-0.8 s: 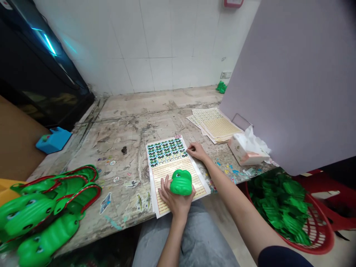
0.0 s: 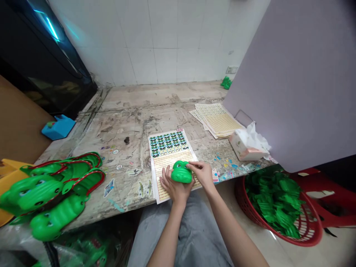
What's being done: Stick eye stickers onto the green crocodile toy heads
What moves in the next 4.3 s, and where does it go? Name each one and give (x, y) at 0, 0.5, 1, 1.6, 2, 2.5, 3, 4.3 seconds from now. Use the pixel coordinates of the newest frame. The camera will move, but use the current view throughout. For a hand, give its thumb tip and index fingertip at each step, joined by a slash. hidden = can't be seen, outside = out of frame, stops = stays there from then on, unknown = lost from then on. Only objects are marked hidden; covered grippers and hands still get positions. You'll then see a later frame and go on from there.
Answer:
small thin sticker-lifting tool: (194, 165) (192, 165) (190, 147) (190, 146) (189, 147) (190, 160) (186, 178) (192, 144)
left hand: (190, 174)/(173, 168) (190, 175)/(174, 168) (189, 175)/(173, 169) (189, 174)/(174, 169) (189, 175)/(174, 169) (189, 175)/(174, 168) (179, 175)/(174, 169) (188, 174)/(172, 169)
right hand: (187, 164)/(188, 163) (187, 163)/(191, 156) (187, 146)/(188, 147) (187, 146)/(190, 147) (186, 147)/(188, 148) (183, 157)/(187, 161) (179, 174)/(180, 177) (190, 144)/(192, 146)

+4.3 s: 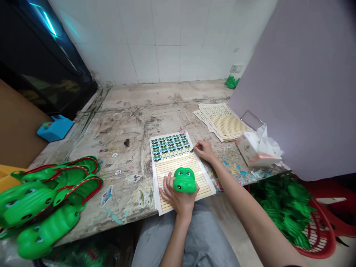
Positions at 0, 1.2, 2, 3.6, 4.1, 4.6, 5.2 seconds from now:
green crocodile toy head: (184, 180) (184, 180) (184, 179) outside outside hidden hidden
clear plastic bag with black rim: (75, 254) (75, 254) (75, 254) (75, 254) (75, 254) outside outside
small thin sticker-lifting tool: (196, 148) (196, 149) (202, 188) (211, 158) stops
left hand: (192, 182)/(176, 177) (192, 181)/(176, 176) (187, 183)/(176, 178) outside outside unknown
right hand: (194, 148)/(197, 150) (193, 149)/(197, 150) (194, 186)/(194, 186) (109, 248)/(106, 200) outside outside outside

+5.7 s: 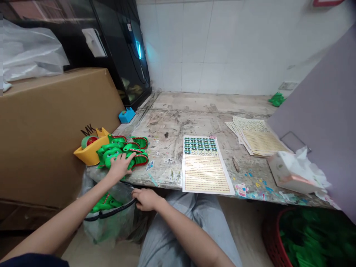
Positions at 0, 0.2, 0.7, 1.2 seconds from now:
bunch of green crocodile toy heads: (121, 158) (118, 158) (105, 183) (106, 199)
left hand: (129, 168)/(134, 153) (127, 168)/(130, 159) (98, 189)/(99, 185) (104, 193)/(106, 190)
right hand: (136, 206)/(134, 201) (136, 205)/(134, 200) (132, 207)/(132, 203) (120, 213)/(125, 207)

